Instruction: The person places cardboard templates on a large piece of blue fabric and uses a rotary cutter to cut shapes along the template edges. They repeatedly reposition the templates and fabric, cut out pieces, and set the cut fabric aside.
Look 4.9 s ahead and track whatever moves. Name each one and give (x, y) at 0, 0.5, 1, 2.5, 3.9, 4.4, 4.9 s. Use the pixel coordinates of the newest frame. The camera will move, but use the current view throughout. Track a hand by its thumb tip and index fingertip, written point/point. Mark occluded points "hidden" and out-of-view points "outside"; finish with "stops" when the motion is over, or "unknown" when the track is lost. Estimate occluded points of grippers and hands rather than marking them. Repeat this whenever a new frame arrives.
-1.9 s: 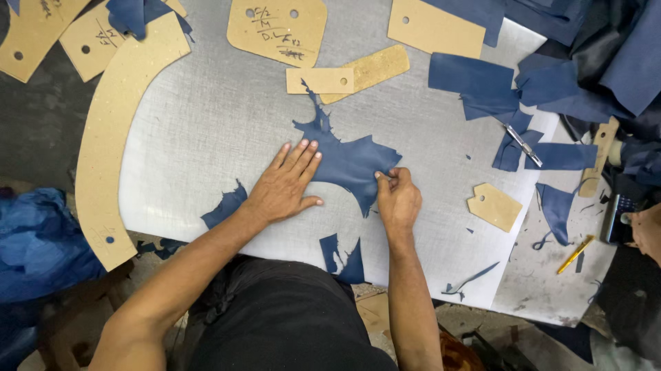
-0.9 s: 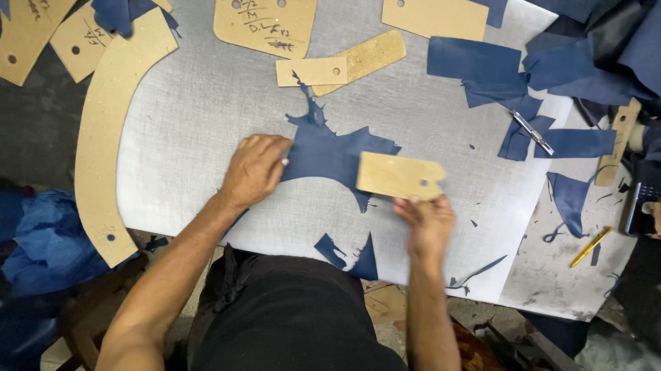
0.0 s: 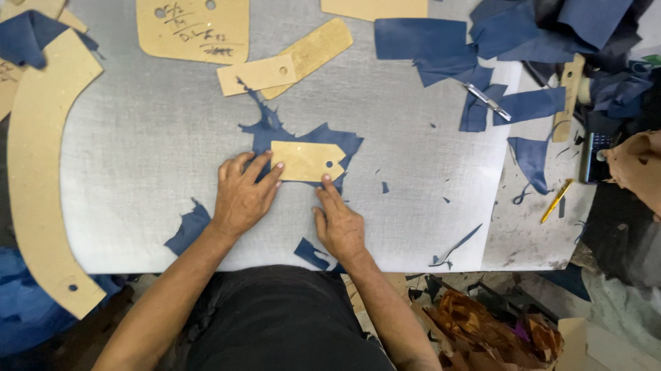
notched cardboard tag template: (306, 162) (314, 153) (309, 149) (298, 162) (291, 162) (296, 163) (307, 168)
metal cutting knife: (487, 102) (483, 83) (478, 70) (344, 168) (324, 188) (312, 180) (282, 220)
left hand: (278, 184)/(280, 166) (341, 218)/(334, 175) (337, 205)/(321, 162) (315, 194)/(324, 161) (281, 180)/(326, 167) (277, 180)/(323, 174) (302, 179)/(321, 179)
right hand: (314, 212)/(318, 194) (493, 103)/(486, 92) (480, 88)/(483, 72) (370, 194)/(361, 174) (337, 216)/(345, 199) (319, 203)/(333, 188) (287, 249)/(295, 229)

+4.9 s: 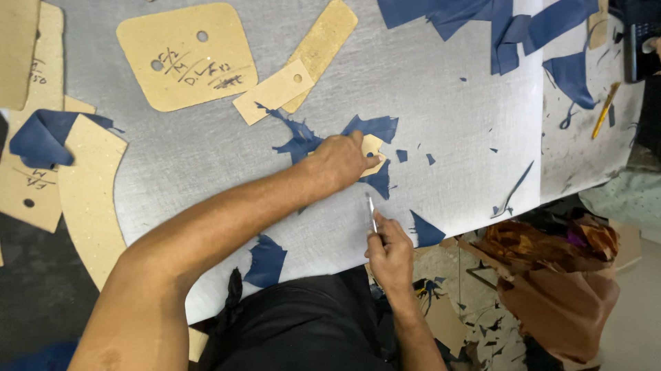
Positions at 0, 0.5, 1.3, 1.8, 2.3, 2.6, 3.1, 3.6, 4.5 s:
notched cardboard tag template: (367, 154) (362, 157) (363, 148) (351, 58) (353, 51) stops
metal cutting knife: (373, 216) (326, 179) (364, 168) (386, 152) (522, 90) outside outside outside (483, 54)
irregular blue leather piece: (330, 138) (330, 138) (330, 138) (405, 140) (565, 70) (573, 53) (610, 5) (542, 16) (547, 49)
pointed blue leather piece: outside outside outside outside outside outside outside outside (447, 73)
left hand: (361, 165)/(377, 159) (364, 150)/(356, 147) (348, 148)/(374, 143) (340, 100)/(359, 53) (479, 83)/(471, 81) (494, 65)/(486, 60) (514, 45)/(510, 39) (480, 14)/(467, 21) (471, 78)/(493, 20)
right hand: (369, 237)/(368, 215) (322, 179)/(323, 159) (399, 174)/(373, 163) (397, 156)/(398, 148) (526, 97)/(532, 81) outside outside outside (482, 69)/(483, 38)

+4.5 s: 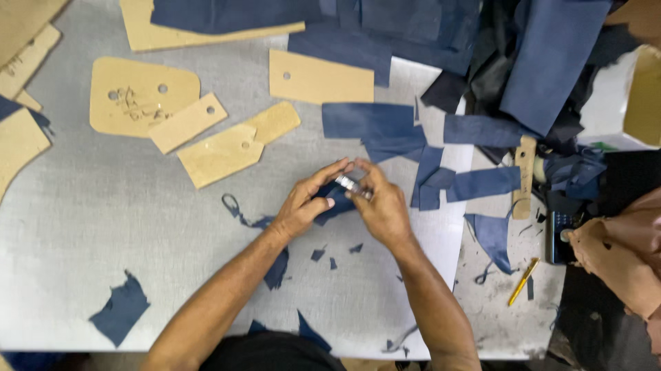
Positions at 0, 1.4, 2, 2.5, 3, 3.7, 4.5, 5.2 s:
notched cardboard tag template: (220, 156) (254, 207) (357, 192) (427, 245) (484, 354) (231, 348) outside (443, 306)
metal cutting knife: (353, 187) (424, 253) (355, 217) (426, 297) (487, 366) outside outside (481, 287)
small rectangular cardboard template: (187, 123) (187, 123) (187, 123) (187, 123) (187, 123) (139, 101) (436, 244) (506, 212)
long rounded cardboard template: (268, 125) (268, 125) (268, 125) (268, 125) (282, 130) (168, 131) stops
rounded square cardboard template with writing: (143, 97) (143, 97) (143, 97) (143, 97) (143, 97) (108, 88) (86, 63) (86, 63)
small jagged blue leather scrap: (120, 310) (120, 310) (103, 301) hidden hidden hidden hidden hidden
small forked blue leather scrap: (257, 327) (257, 327) (257, 327) (276, 320) hidden hidden hidden hidden
ragged blue leather offcut: (276, 265) (289, 225) (249, 282) hidden hidden hidden hidden hidden
blue leather cut tabs: (393, 146) (393, 146) (393, 146) (393, 146) (393, 146) (393, 146) (393, 146) (382, 202)
left hand: (326, 205)/(345, 162) (258, 234)/(262, 211) (65, 297)/(60, 275) outside/(268, 334) (269, 193)/(270, 172) (177, 156)/(172, 126) (432, 277)/(433, 261) (391, 206)/(387, 208)
right hand: (351, 200)/(355, 174) (413, 244)/(415, 236) (365, 230)/(360, 223) (429, 273)/(428, 267) outside/(473, 368) (285, 346)/(276, 334) outside (482, 287)/(492, 276)

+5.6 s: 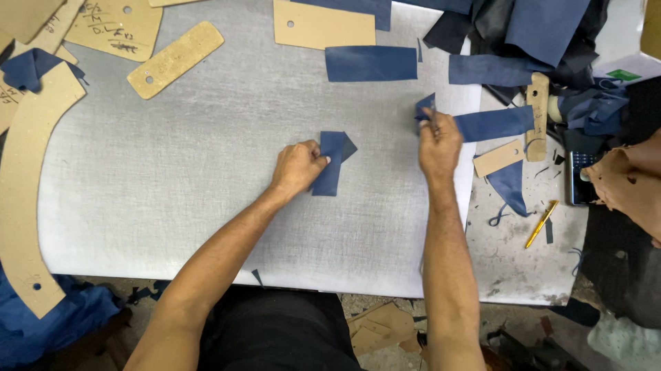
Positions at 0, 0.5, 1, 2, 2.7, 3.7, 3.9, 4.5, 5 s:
notched cardboard tag template: (452, 256) (452, 256) (452, 256) (452, 256) (502, 134) (518, 113) (519, 109) (291, 191) (287, 184)
metal cutting knife: (434, 122) (397, 167) (394, 173) (417, 175) (511, 142) (543, 116) (532, 129) (283, 223) (289, 196)
long rounded cardboard template: (176, 60) (176, 60) (176, 60) (222, 66) (191, 86) (170, 99) (153, 97) (156, 91) (156, 91)
blue leather cut tabs: (333, 161) (289, 111) hidden hidden hidden hidden hidden hidden hidden
overlapping blue leather strips: (424, 110) (292, 115) hidden hidden hidden hidden hidden hidden hidden
left hand: (327, 162)/(320, 164) (333, 129)/(333, 126) outside (212, 91)/(205, 70) (236, 125)/(215, 99) (230, 128)/(207, 103) (221, 127)/(197, 101) (258, 263)/(243, 223) (213, 345)/(210, 318)
right hand: (424, 125)/(423, 112) (402, 170)/(404, 163) (405, 169)/(408, 165) (426, 181)/(430, 173) (497, 145)/(510, 157) (507, 120)/(531, 104) (499, 131)/(513, 121) (300, 221)/(295, 209) (272, 205)/(274, 196)

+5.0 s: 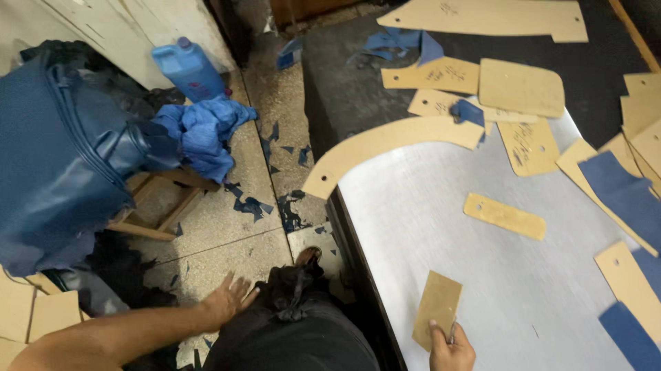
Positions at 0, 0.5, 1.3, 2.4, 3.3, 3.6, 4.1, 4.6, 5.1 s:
notched cardboard tag template: (437, 309) (432, 302) outside hidden hidden hidden hidden hidden hidden
metal cutting knife: (452, 332) (446, 331) outside outside (569, 157) (520, 168) (565, 182) stops
long rounded cardboard template: (504, 215) (504, 215) (504, 215) (504, 215) (537, 131) (489, 86) stops
large curved cardboard template: (384, 138) (384, 138) (384, 138) (384, 138) (476, 51) (453, 26) stops
large blue leather hide: (62, 160) (62, 160) (62, 160) (62, 160) (62, 160) (62, 160) (62, 160) (62, 160) (54, 96)
crumpled blue leather scrap: (468, 112) (468, 112) (468, 112) (468, 112) (468, 112) (453, 101) (291, 215) hidden hidden
left hand: (233, 304)/(255, 285) (263, 243)/(262, 240) (290, 338)/(298, 327) (383, 218)/(394, 201) (437, 85)/(444, 54) (436, 110)/(450, 89) (272, 220)/(275, 218) (160, 213)/(153, 209) (133, 93)/(126, 93)
right hand: (434, 319)/(435, 313) (420, 316)/(420, 310) outside (442, 360)/(452, 353) (540, 157)/(534, 161) (508, 178)/(537, 172) (333, 225)/(351, 198) (316, 245)/(315, 238) (305, 250)/(307, 243)

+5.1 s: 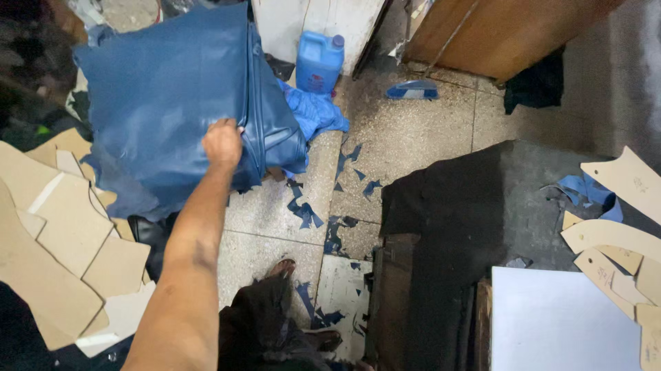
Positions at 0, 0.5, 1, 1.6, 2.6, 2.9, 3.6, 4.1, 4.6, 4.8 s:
large blue leather hide: (170, 108) (316, 305) outside outside outside outside outside outside outside outside
left hand: (241, 126)/(234, 124) outside outside outside outside outside outside (436, 254)/(427, 224) (417, 226)/(426, 204) (521, 313)/(533, 299)
right hand: (346, 334)/(348, 325) outside/(338, 363) outside outside outside outside outside outside outside outside

